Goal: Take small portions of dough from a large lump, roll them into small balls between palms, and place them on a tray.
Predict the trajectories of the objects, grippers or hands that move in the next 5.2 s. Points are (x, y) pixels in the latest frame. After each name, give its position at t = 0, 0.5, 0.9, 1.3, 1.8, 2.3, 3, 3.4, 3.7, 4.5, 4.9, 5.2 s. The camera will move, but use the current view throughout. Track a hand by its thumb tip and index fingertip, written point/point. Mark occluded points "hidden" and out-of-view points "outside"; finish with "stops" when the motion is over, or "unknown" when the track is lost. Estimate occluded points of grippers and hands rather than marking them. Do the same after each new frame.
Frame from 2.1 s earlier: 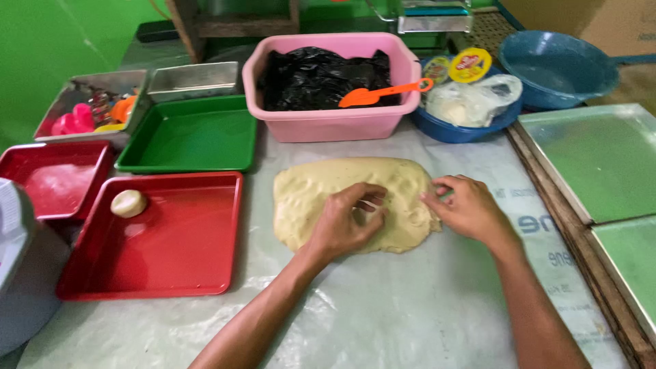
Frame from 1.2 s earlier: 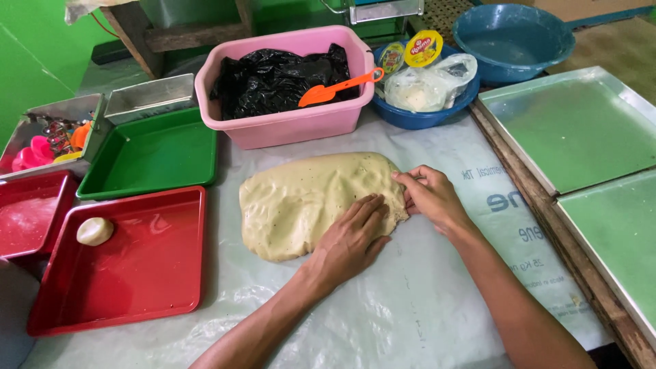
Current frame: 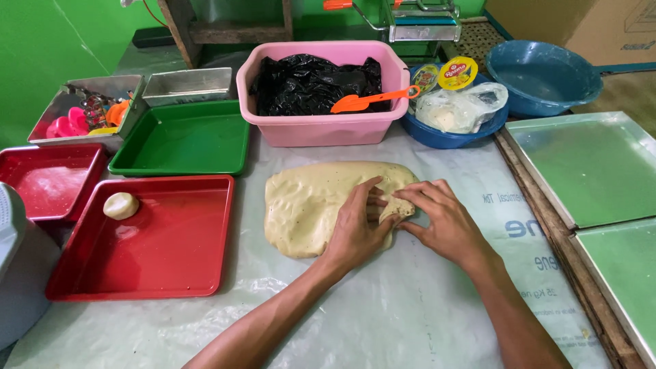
small portion of dough: (397, 209) (398, 214) (413, 202) (416, 205) (416, 207) (430, 199) (412, 192) (369, 204) (340, 189) (357, 197) (346, 197) (348, 212)
left hand: (397, 219)/(381, 178) (406, 236)/(394, 184) (400, 225)/(396, 195) (398, 218)/(395, 193) (400, 229)/(389, 181) (400, 227)/(389, 185) (400, 217)/(371, 174) (397, 204)/(390, 172) (355, 184)/(363, 168) (363, 188)/(372, 204) (358, 197)/(372, 180) (354, 190)/(370, 174)
right hand: (399, 224)/(393, 195) (408, 211)/(400, 204) (418, 207)/(406, 190) (416, 216)/(407, 195) (406, 212)/(404, 200) (419, 201)/(416, 188) (438, 197)/(412, 169) (377, 223)/(377, 193) (415, 210)/(412, 194) (409, 213)/(404, 205) (420, 192)/(429, 169) (375, 207)/(384, 196)

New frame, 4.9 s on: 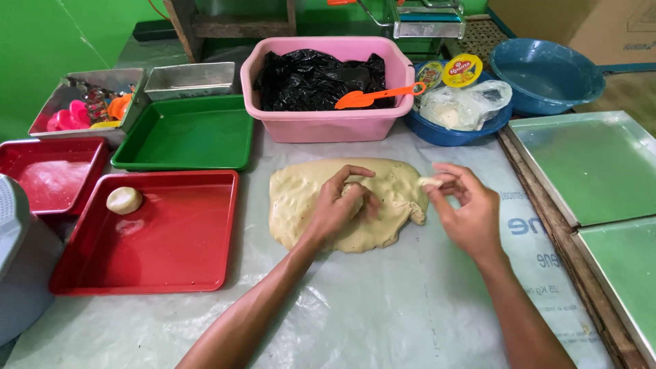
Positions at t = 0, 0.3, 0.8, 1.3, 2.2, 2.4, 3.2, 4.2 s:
small portion of dough: (353, 195) (354, 209) (322, 188) (339, 189) (381, 177) (384, 178) (337, 179) (334, 189)
left hand: (364, 194)/(378, 177) (361, 188)/(376, 172) (329, 166)/(341, 159) (348, 163)/(353, 202) (307, 151)/(339, 149) (305, 154)/(339, 150) (326, 161)/(340, 155) (359, 175)/(351, 202)
right hand: (426, 190)/(435, 167) (382, 205)/(390, 193) (354, 179)/(350, 148) (354, 176)/(348, 168) (360, 162)/(355, 157) (363, 159)/(359, 185) (340, 183)/(333, 150) (375, 166)/(360, 167)

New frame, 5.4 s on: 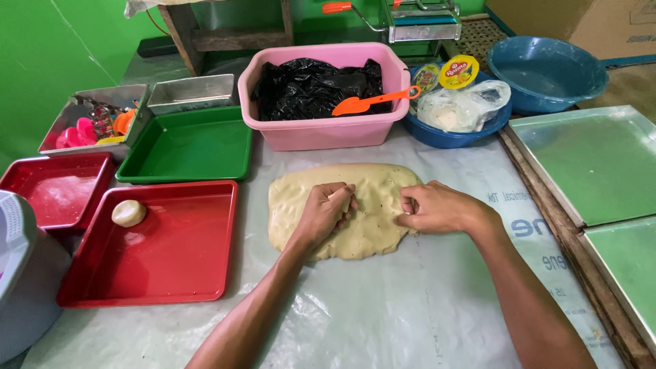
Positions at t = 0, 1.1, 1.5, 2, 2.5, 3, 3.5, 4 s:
small portion of dough: (340, 200) (339, 200) (340, 201) (336, 196) (338, 196) (327, 201) (329, 197) (363, 188)
left hand: (352, 188)/(355, 207) (353, 188)/(357, 205) (352, 184)/(355, 204) (351, 180)/(354, 195) (351, 182)/(358, 185) (335, 169)/(332, 208) (296, 165)/(348, 160) (309, 166)/(351, 160)
right hand: (396, 225)/(417, 217) (415, 215)/(418, 217) (400, 212)/(401, 210) (351, 195)/(343, 190) (364, 181)/(363, 173) (341, 163)/(336, 163) (318, 189)/(315, 171) (358, 155)/(353, 198)

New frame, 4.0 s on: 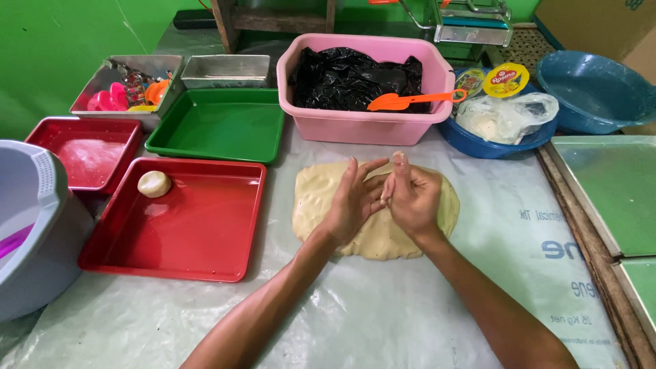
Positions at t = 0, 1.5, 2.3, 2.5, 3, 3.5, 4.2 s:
small portion of dough: (401, 189) (363, 191) (378, 194) (389, 190) (382, 193) (384, 194) (386, 198)
left hand: (346, 159)/(388, 158) (371, 157)/(370, 200) (373, 171)/(380, 166) (386, 181)/(390, 180) (382, 183)/(385, 189) (359, 164)/(369, 187) (390, 198)/(393, 191)
right hand: (401, 154)/(388, 198) (379, 185)/(375, 166) (360, 188)/(370, 180) (375, 181)/(375, 177) (365, 207)/(374, 156) (366, 192)/(369, 182) (374, 207)/(382, 157)

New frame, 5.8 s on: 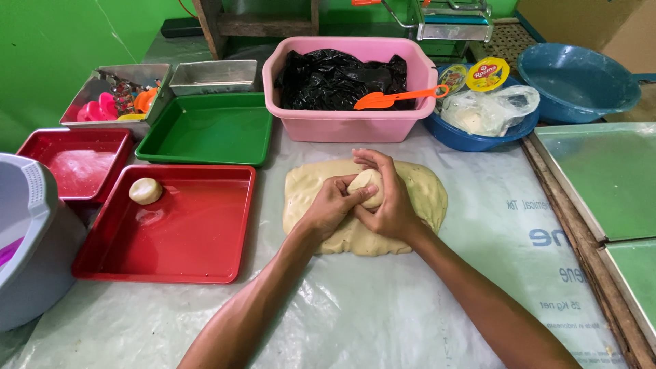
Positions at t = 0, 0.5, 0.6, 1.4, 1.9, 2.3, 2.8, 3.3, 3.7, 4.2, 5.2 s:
small portion of dough: (366, 189) (367, 193) (367, 192) (364, 193) (363, 183) (362, 188) (364, 185) (363, 186) (365, 188) (355, 182) (347, 192)
left hand: (375, 190)/(378, 186) (379, 188)/(380, 189) (379, 186)/(381, 187) (378, 181)/(376, 190) (330, 157)/(369, 173) (328, 156)/(356, 167) (365, 181)/(365, 170) (368, 179)/(372, 173) (365, 172)/(374, 174) (354, 166)/(364, 164) (365, 170)/(367, 194)
right hand: (355, 201)/(361, 151) (375, 177)/(351, 158) (377, 175)/(350, 159) (383, 170)/(353, 167) (353, 186)/(351, 161) (355, 180)/(347, 170) (362, 196)/(368, 142) (376, 171)/(360, 155) (376, 172)/(360, 157) (346, 192)/(345, 158) (362, 192)/(359, 152)

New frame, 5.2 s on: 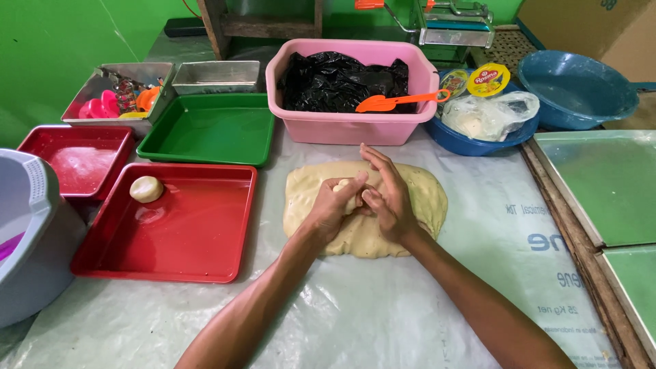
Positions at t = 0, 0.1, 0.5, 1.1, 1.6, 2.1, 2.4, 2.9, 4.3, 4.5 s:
small portion of dough: (347, 194) (346, 193) (342, 192) hidden hidden (391, 215) (380, 215) (363, 217) (359, 209) (377, 201)
left hand: (366, 172)/(367, 196) (366, 168)/(368, 192) (363, 171)/(364, 198) (323, 160)/(380, 173) (312, 148)/(364, 142) (369, 188)/(386, 141) (324, 183)/(326, 125) (356, 181)/(342, 113) (354, 190)/(324, 113) (398, 218)/(352, 133)
right hand: (363, 194)/(359, 154) (365, 191)/(359, 154) (368, 184)/(361, 156) (340, 200)/(342, 162) (343, 201)/(337, 194) (412, 176)/(408, 132) (355, 226)/(357, 152) (373, 186)/(343, 162) (377, 189)/(337, 174) (421, 159)/(370, 141)

